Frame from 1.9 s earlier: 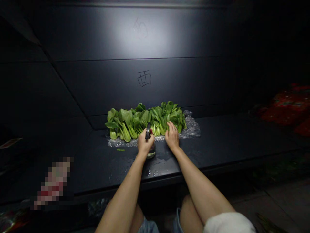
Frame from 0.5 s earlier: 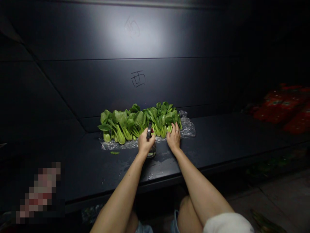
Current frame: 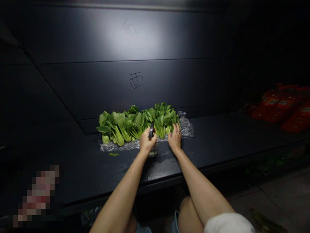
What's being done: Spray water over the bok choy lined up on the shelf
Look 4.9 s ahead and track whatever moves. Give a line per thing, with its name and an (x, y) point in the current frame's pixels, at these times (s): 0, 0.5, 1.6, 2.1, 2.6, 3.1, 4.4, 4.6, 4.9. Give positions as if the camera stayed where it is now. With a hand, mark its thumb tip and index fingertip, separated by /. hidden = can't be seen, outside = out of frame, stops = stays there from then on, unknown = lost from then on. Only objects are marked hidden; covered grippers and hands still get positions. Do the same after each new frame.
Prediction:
clear spray bottle with black trigger head: (153, 142) hidden (157, 142) (147, 145) (142, 145) stops
head of bok choy: (168, 123) (168, 123) (168, 123) (168, 123) (168, 123) (167, 124) (162, 124) (168, 123) (180, 125)
right hand: (171, 133)/(173, 124) (173, 133)/(176, 123) (174, 133)/(178, 123) (170, 132)/(173, 123) (162, 130)/(164, 127) (161, 133)/(162, 130) (162, 132)/(163, 127) stops

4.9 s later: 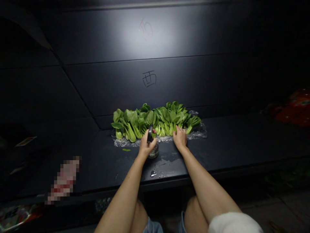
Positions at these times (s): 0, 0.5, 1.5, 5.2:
clear spray bottle with black trigger head: (153, 144) (152, 144) (153, 144) (120, 147)
head of bok choy: (192, 124) (198, 127) (187, 124) (191, 123)
left hand: (155, 139)/(155, 133) (155, 139)/(155, 133) (156, 138)/(156, 133) (120, 139)/(119, 134)
right hand: (175, 131)/(174, 126) (190, 127)/(197, 125) (187, 129)/(187, 123) (164, 132)/(164, 125)

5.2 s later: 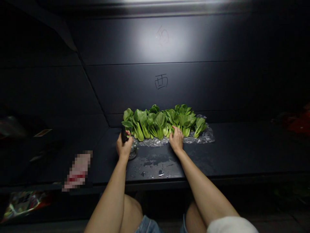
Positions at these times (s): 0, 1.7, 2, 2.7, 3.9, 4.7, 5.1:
clear spray bottle with black trigger head: (129, 144) (145, 143) (148, 144) (157, 144) (169, 143) stops
left hand: (130, 137)/(129, 132) (146, 135)/(145, 131) (150, 137)/(150, 132) (157, 138)/(158, 134) (167, 136)/(166, 132) stops
right hand: (172, 133)/(172, 127) (175, 134)/(174, 127) (175, 134)/(175, 127) (177, 134)/(176, 127) (181, 134)/(181, 128) stops

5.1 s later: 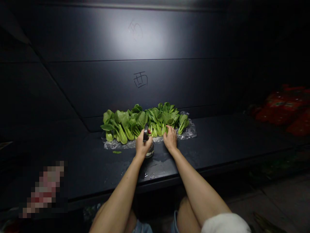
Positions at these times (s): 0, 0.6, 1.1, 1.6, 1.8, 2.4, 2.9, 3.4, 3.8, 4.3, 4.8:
clear spray bottle with black trigger head: (148, 144) (138, 145) (129, 146) (124, 152) (124, 152) (124, 152) (124, 152) (124, 152) (124, 152) (124, 152) (114, 154)
left hand: (151, 136)/(150, 132) (141, 138)/(140, 131) (137, 144)/(123, 128) (132, 140)/(122, 123) (143, 136)/(133, 116) (152, 135)/(136, 120) (151, 130)/(147, 123) (129, 118)/(136, 137) (134, 125)/(139, 142) (99, 121)/(116, 142) (98, 139)/(111, 149)
right hand: (166, 133)/(165, 126) (163, 133)/(162, 125) (158, 134)/(157, 126) (156, 133)/(156, 121) (155, 130)/(160, 114) (157, 133)/(161, 115) (157, 125)/(158, 123) (176, 111)/(171, 129) (170, 119)/(167, 133) (139, 141)/(139, 136) (123, 145)/(125, 135)

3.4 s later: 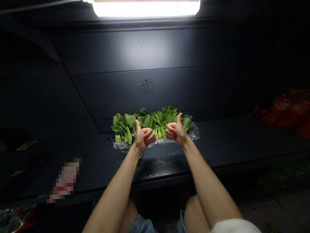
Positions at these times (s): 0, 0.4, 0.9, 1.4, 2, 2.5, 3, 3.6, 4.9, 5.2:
clear spray bottle with black trigger head: (136, 146) (136, 146) (136, 146) (126, 149) (124, 148) (119, 147) (117, 148) (115, 147) (121, 142) (124, 141)
left hand: (137, 120)/(143, 136) (141, 126)/(145, 141) (113, 122)/(127, 140) (111, 138)/(120, 147) (117, 142)/(122, 142) (115, 143)/(119, 142) (115, 145)/(119, 144) (114, 145)/(117, 142) (117, 143)/(119, 139) (121, 142)/(122, 138)
right hand: (179, 114)/(174, 130) (174, 121)/(171, 134) (145, 141)/(145, 137) (131, 144)/(132, 135) (129, 137)/(132, 140) (124, 139)/(127, 142) (121, 142)/(123, 143) (120, 141)/(123, 143) (129, 136)/(130, 138) (133, 135)/(133, 136)

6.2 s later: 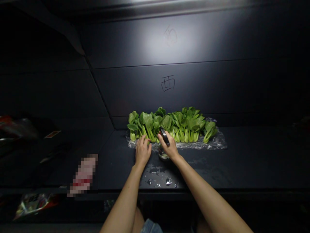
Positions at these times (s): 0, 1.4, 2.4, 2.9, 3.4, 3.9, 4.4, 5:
clear spray bottle with black trigger head: (164, 144) (172, 145) (181, 147) (183, 147) (184, 146) (183, 147) stops
head of bok choy: (167, 123) (167, 123) (167, 123) (167, 127) (164, 129) stops
left hand: (150, 144)/(151, 141) (152, 145)/(153, 136) (159, 149)/(161, 140) (166, 145)/(169, 136) (162, 145)/(163, 137) (162, 145)/(163, 136) (163, 144)/(161, 135) (162, 144)/(160, 135)
right hand: (159, 135)/(159, 135) (166, 135)/(165, 135) (176, 135)/(174, 137) (178, 134)/(176, 136) (178, 134)/(177, 138) (176, 135)/(176, 139) (175, 135)/(174, 136) (173, 135)/(173, 138)

